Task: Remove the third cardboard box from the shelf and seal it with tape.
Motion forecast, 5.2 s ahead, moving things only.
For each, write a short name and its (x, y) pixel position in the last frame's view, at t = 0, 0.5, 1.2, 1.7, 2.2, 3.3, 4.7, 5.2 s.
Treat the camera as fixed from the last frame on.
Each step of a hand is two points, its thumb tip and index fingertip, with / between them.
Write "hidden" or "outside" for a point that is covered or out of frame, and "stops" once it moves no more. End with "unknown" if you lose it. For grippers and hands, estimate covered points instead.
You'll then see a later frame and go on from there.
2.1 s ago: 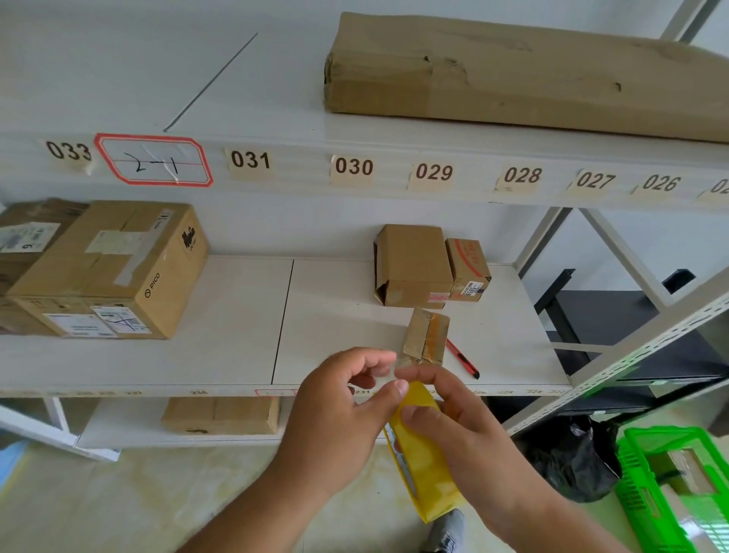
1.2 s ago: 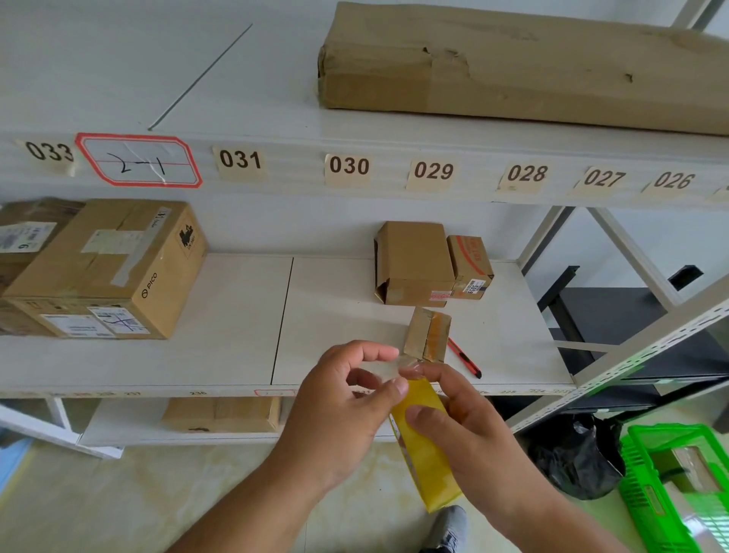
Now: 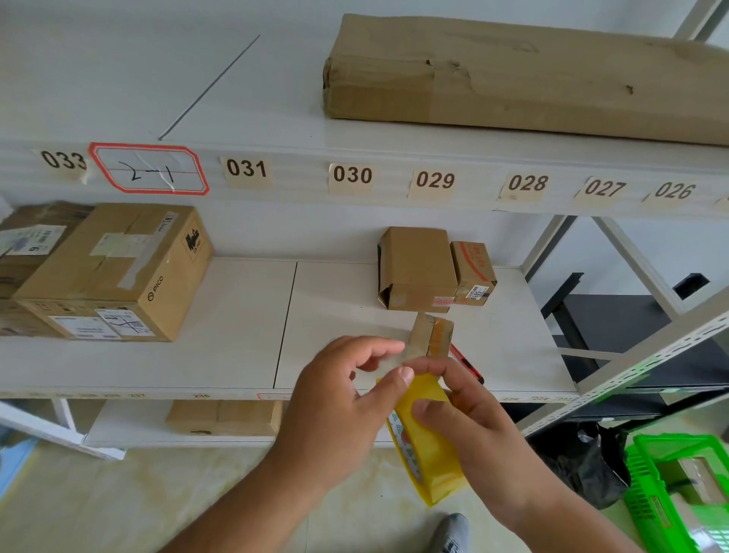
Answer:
yellow tape roll: (426, 442) (427, 438) (428, 428) (423, 430) (408, 425) (325, 369) (271, 346) (271, 346)
left hand: (407, 366)/(406, 343) (410, 373)/(406, 348) (426, 370)/(425, 365) (411, 365)/(411, 375) (399, 348)/(395, 358) (317, 353)/(336, 365) (431, 341)/(414, 340) (410, 346)/(400, 348)
right hand: (416, 405)/(400, 369) (414, 410)/(399, 368) (417, 406)/(409, 357) (416, 412)/(406, 366) (405, 418)/(408, 344) (320, 388)/(337, 321) (433, 359)/(430, 363) (423, 371)/(418, 364)

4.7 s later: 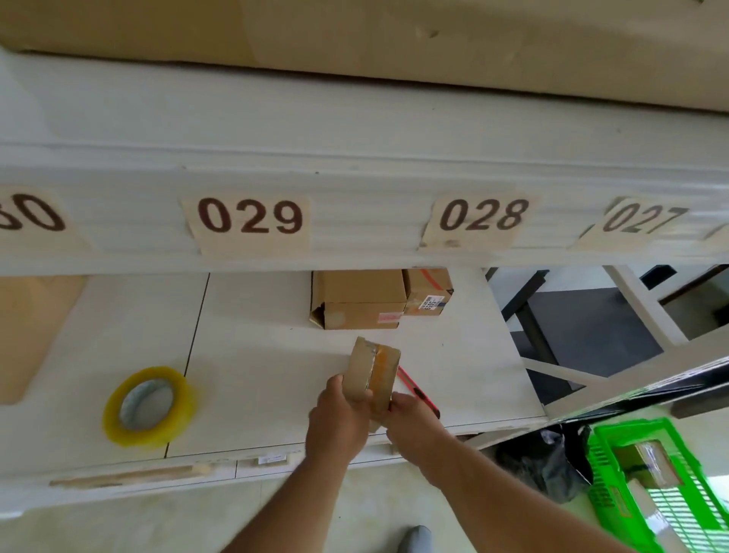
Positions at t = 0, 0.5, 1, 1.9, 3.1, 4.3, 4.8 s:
small cardboard box with orange tape: (371, 377) (367, 381) (363, 390) (369, 388) (368, 384) (356, 384) (356, 387)
left hand: (368, 386)/(350, 378) (343, 391)/(331, 392) (341, 392)/(335, 392) (379, 418)/(330, 361) (379, 415)/(332, 364) (371, 401)/(336, 369) (353, 396)/(327, 364)
right hand: (371, 411)/(367, 415) (357, 430)/(354, 412) (358, 400)/(371, 368) (394, 371)/(391, 368) (387, 385)/(398, 377) (359, 385)/(370, 349) (371, 385)/(378, 348)

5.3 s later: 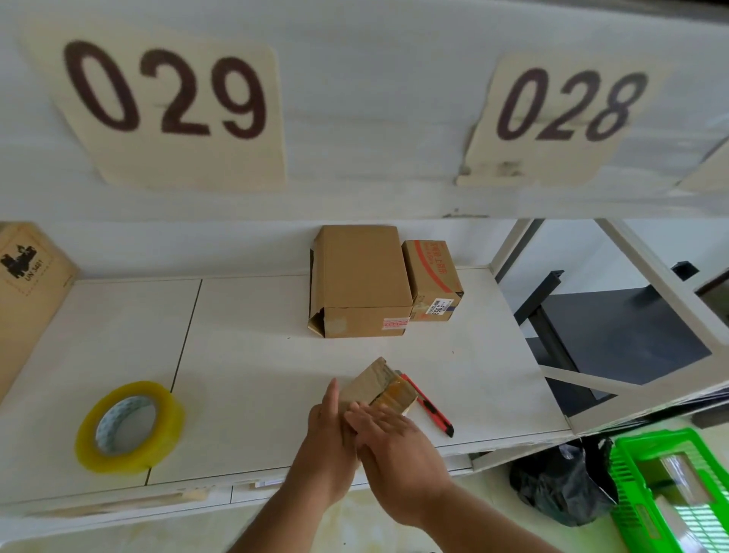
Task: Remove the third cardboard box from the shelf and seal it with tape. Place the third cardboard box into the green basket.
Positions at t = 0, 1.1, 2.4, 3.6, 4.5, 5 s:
small cardboard box with orange tape: (379, 391) (376, 402) outside outside outside outside
left hand: (351, 416)/(335, 374) (351, 418)/(354, 401) outside outside outside outside
right hand: (362, 442)/(342, 414) (366, 452)/(377, 414) outside outside outside outside

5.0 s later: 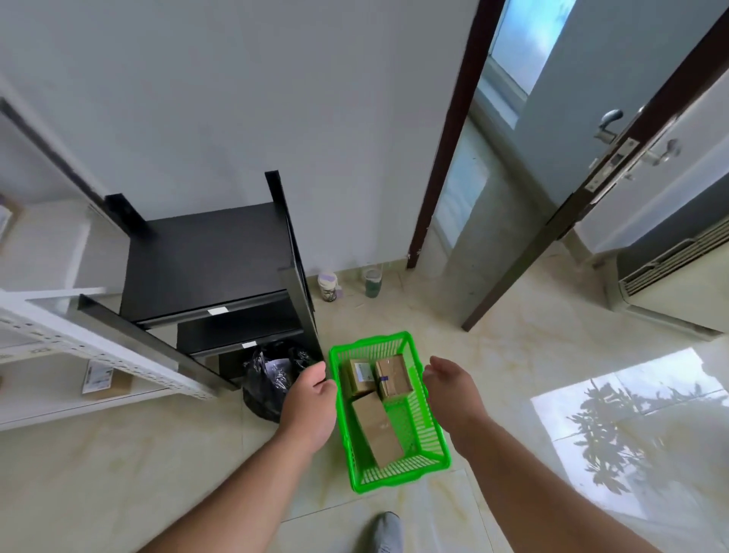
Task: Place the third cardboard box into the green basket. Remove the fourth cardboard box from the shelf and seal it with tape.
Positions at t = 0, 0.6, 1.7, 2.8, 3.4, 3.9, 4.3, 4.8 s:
left hand: (330, 387)/(336, 374) outside/(1, 388) outside outside outside outside outside outside
right hand: (426, 372)/(428, 360) (112, 384)/(127, 357) outside outside outside outside outside outside

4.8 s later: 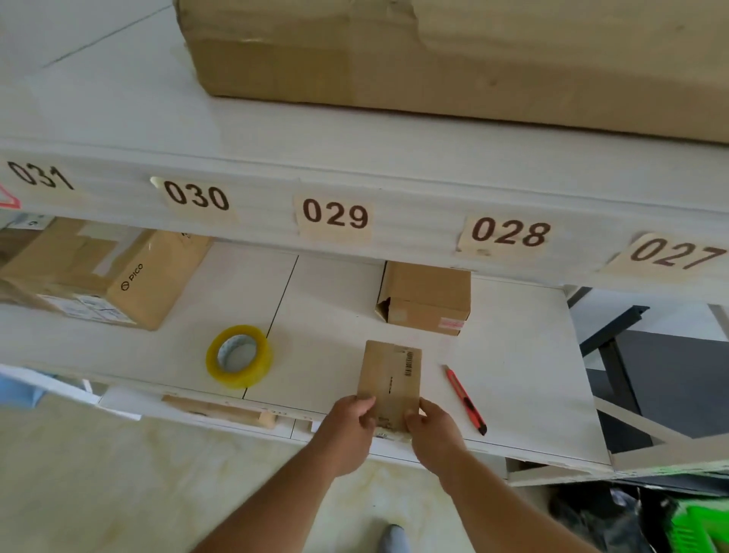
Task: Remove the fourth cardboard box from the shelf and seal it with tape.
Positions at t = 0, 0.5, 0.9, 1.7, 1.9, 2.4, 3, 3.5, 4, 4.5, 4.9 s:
yellow tape roll: (238, 356) (238, 356) (238, 356) (238, 356) (238, 356) (238, 356) (260, 345) (293, 410) (383, 487) (443, 494) (430, 477)
left hand: (371, 411)/(373, 395) (377, 411)/(378, 403) (369, 386)/(375, 375) (367, 377)/(375, 356) (364, 397)/(371, 383) (281, 377)/(282, 369) (253, 359)/(249, 362) (239, 420)/(266, 435) (394, 465)/(404, 388) outside/(460, 497) (414, 489)/(421, 447)
right hand: (412, 411)/(402, 402) (412, 407)/(428, 382) (410, 398)/(416, 365) (420, 387)/(423, 364) (418, 406)/(413, 408) (411, 412)/(415, 405) (359, 431)/(362, 410) (261, 450)/(277, 417) outside/(386, 545) outside/(447, 536) (436, 549)/(438, 528)

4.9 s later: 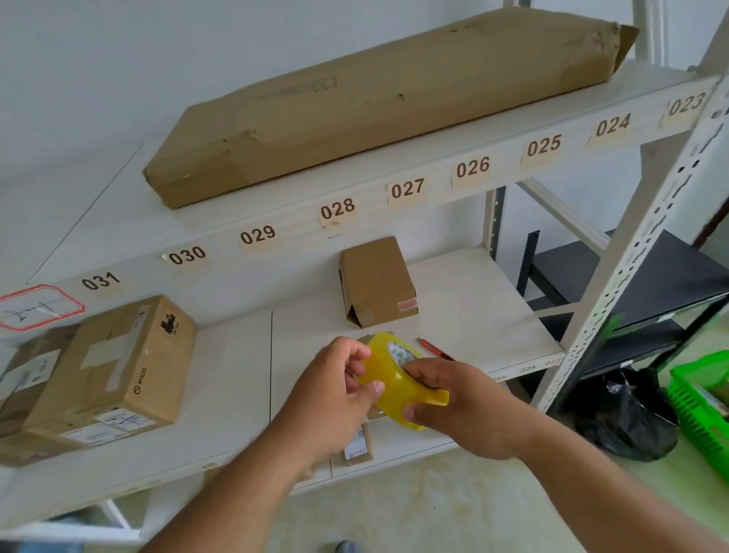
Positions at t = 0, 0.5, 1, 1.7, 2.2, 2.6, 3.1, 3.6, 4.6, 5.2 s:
yellow tape roll: (396, 381) (402, 395) (411, 413) (434, 463) (414, 465) (401, 451) (403, 469) (402, 452) (398, 429) (405, 421)
small cardboard box with red stripe: (367, 341) (367, 341) (367, 341) (367, 341) (367, 341) (367, 341) (367, 341) (367, 341) (367, 341) (379, 364)
left hand: (380, 381)/(373, 355) (371, 369)/(366, 383) (379, 371)/(379, 366) (358, 348)/(360, 355) (349, 346)/(353, 349) (350, 331)/(354, 332) (363, 301)/(362, 307) (362, 314)/(362, 318) (368, 338)/(367, 344) (376, 333)/(372, 344)
right hand: (402, 405)/(401, 395) (404, 410)/(405, 404) (404, 397)/(415, 408) (407, 416)/(433, 430) (395, 412)/(398, 407) (384, 397)/(390, 394) (396, 414)/(410, 429) (400, 412)/(410, 419) (398, 403)/(409, 414) (403, 401)/(412, 414)

